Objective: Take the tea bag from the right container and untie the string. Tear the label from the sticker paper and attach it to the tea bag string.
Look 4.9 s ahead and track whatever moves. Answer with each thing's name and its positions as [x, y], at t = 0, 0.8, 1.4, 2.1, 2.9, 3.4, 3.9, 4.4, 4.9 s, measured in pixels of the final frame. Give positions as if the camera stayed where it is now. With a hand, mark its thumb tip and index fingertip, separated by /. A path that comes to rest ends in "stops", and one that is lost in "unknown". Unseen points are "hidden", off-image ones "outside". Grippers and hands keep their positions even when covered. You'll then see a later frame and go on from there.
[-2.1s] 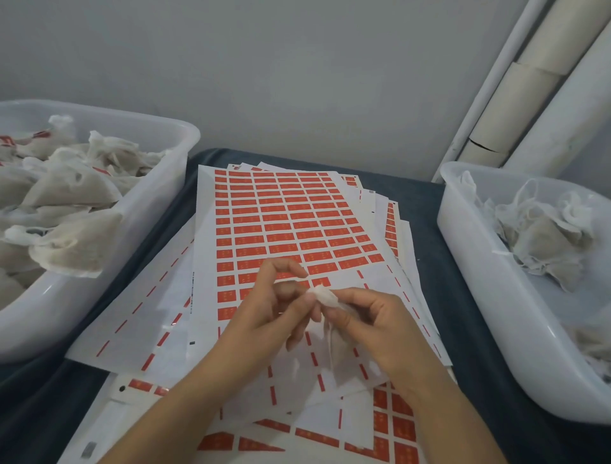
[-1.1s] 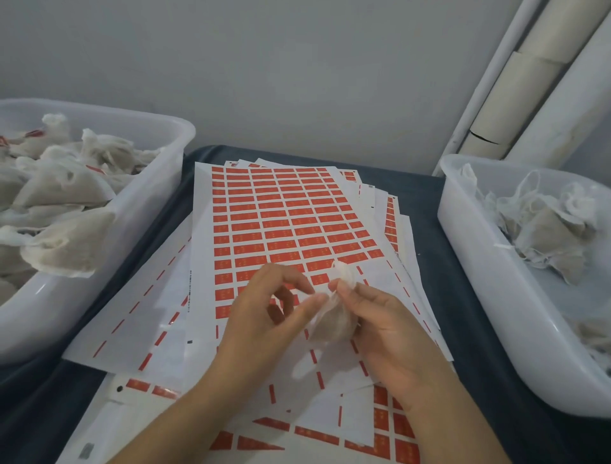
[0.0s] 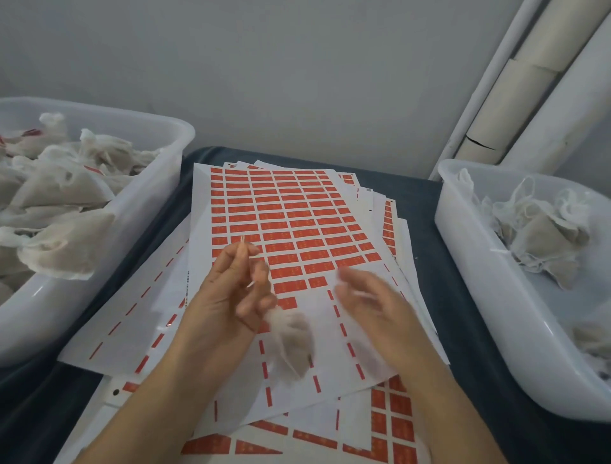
red sticker label: [309, 284] [309, 284] [309, 284] [311, 279] [310, 280] [310, 282] [308, 282] [319, 287] [339, 297]
left hand: [247, 249]/[267, 243] [314, 303]/[313, 278] [317, 302]/[309, 272] [318, 288]/[318, 264] [314, 288]/[316, 264] [313, 297]/[318, 268] [313, 284]/[318, 273] [319, 297]/[316, 285] [333, 323]/[332, 306]
right hand: [334, 289]/[331, 272] [371, 289]/[402, 257] [363, 281]/[366, 274] [331, 294]/[342, 288] [331, 295]/[339, 284] [329, 297]/[337, 289] [331, 295]/[340, 286] [363, 271]/[427, 228] [344, 291]/[336, 291]

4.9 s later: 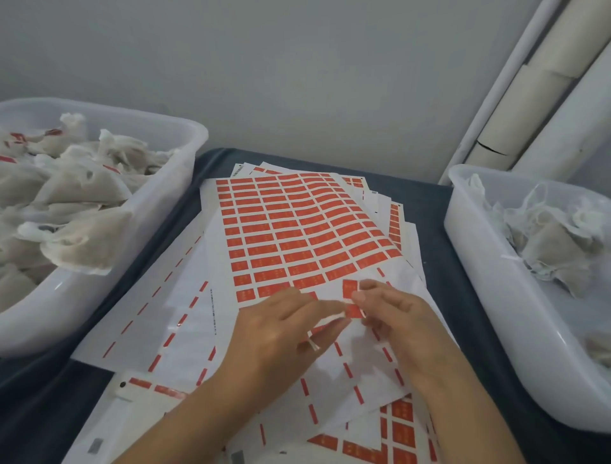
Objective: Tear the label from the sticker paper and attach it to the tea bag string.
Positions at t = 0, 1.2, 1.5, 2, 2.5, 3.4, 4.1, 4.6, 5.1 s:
white tea bag with string: hidden hidden hidden hidden hidden [292, 346] hidden hidden [285, 367]
red sticker label: [351, 298] [375, 240] [331, 302] [335, 301] [333, 300] [331, 298] [340, 296] [339, 302] [328, 285]
left hand: [342, 325]/[341, 309] [322, 288]/[326, 295] [323, 292]/[329, 300] [324, 289]/[329, 301] [333, 297]/[331, 306] [326, 297]/[331, 301] [345, 313]/[332, 253] [339, 310]/[350, 296] [324, 288]/[338, 288]
right hand: [353, 294]/[345, 294] [354, 272]/[377, 244] [342, 297]/[332, 294] [343, 300]/[338, 294] [346, 296]/[340, 295] [350, 295]/[341, 297] [357, 293]/[346, 294] [353, 284]/[362, 278] [338, 298]/[333, 286]

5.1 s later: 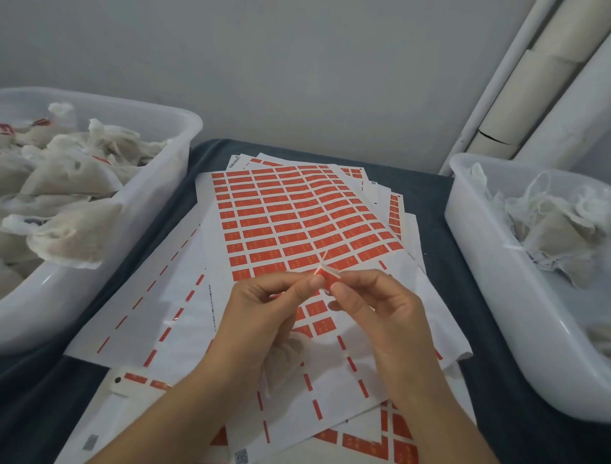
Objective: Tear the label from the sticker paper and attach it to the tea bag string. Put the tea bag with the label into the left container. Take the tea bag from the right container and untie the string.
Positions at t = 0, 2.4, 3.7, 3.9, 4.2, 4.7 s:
white tea bag with string: hidden hidden hidden [357, 306] [312, 300] [292, 304]

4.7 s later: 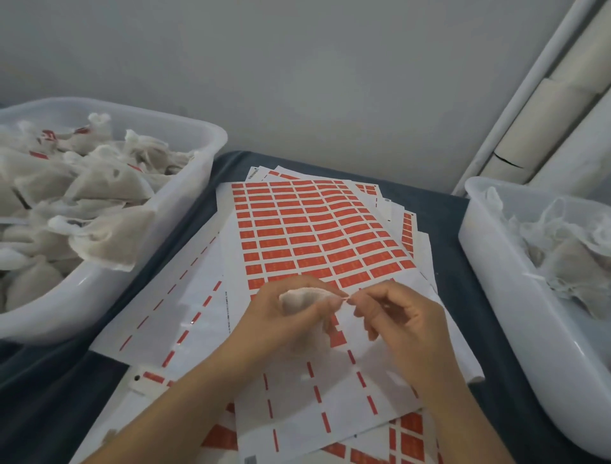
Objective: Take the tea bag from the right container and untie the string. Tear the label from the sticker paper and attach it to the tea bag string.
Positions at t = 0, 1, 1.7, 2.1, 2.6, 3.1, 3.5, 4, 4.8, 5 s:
white tea bag with string: [307, 316] [298, 283] [348, 330] [358, 343] [349, 332] [362, 355] [354, 333] [350, 334] [345, 333] [297, 306]
left hand: [345, 297]/[345, 296] [296, 265]/[322, 261] [346, 318]/[345, 317] [350, 325]/[355, 318] [339, 314]/[341, 298] [334, 299]/[327, 279] [347, 306]/[331, 257] [328, 311]/[328, 300] [292, 257]/[296, 269] [285, 245]/[291, 274]
right hand: [356, 303]/[354, 304] [336, 328]/[330, 341] [357, 296]/[351, 292] [344, 298]/[343, 290] [341, 311]/[334, 295] [334, 307]/[318, 292] [341, 301]/[321, 293] [336, 309]/[317, 311] [331, 304]/[319, 291] [386, 270]/[382, 262]

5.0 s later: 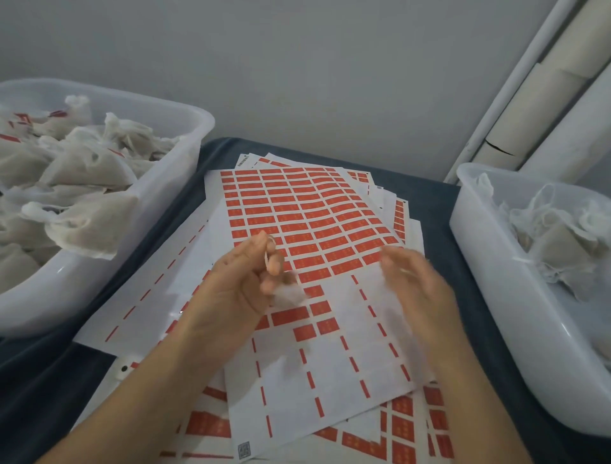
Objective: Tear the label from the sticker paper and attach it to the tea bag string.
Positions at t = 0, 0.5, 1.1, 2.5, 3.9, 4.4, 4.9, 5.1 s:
sheet of red sticker labels: [308, 262] [313, 264] [313, 258] [317, 259] [327, 262] stops
red sticker label: [312, 310] [312, 310] [312, 310] [315, 302] [340, 308] [337, 247] [357, 247] [345, 294]
left hand: [274, 230]/[281, 260] [351, 358]/[339, 293] [340, 330]/[322, 283] [326, 307]/[321, 298] [346, 316]/[333, 287] [360, 326]/[341, 307] [325, 291]/[328, 291] [326, 289]/[329, 294]
right hand: [378, 256]/[374, 248] [412, 266]/[412, 261] [351, 361]/[359, 324] [353, 304]/[363, 297] [335, 299]/[320, 302] [337, 301]/[338, 259] [352, 279]/[363, 250] [350, 287]/[333, 275]

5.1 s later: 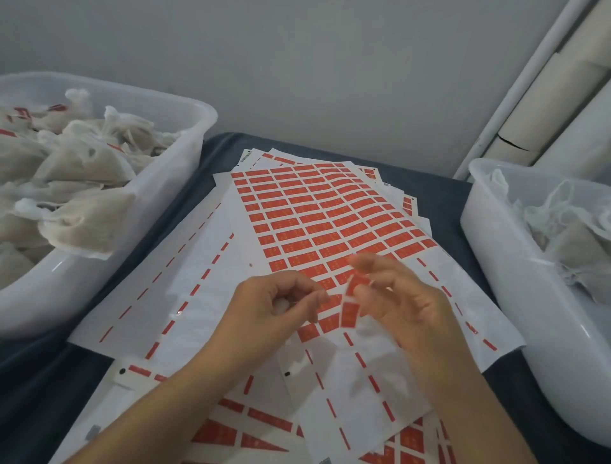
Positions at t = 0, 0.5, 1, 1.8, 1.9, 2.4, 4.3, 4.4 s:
red sticker label: [352, 299] [341, 305] [339, 310] [335, 294] [338, 293] [337, 301] [243, 166] [228, 164]
left hand: [331, 291]/[335, 297] [335, 297]/[338, 302] [338, 304]/[342, 309] [326, 286]/[335, 290] [330, 287]/[336, 298] [331, 309]/[332, 292] [231, 149]/[247, 169] unknown
right hand: [358, 291]/[339, 278] [341, 303]/[336, 292] [340, 305]/[334, 297] [351, 298]/[345, 293] [352, 295]/[347, 293] [337, 294]/[338, 298] [369, 271]/[370, 256] unknown

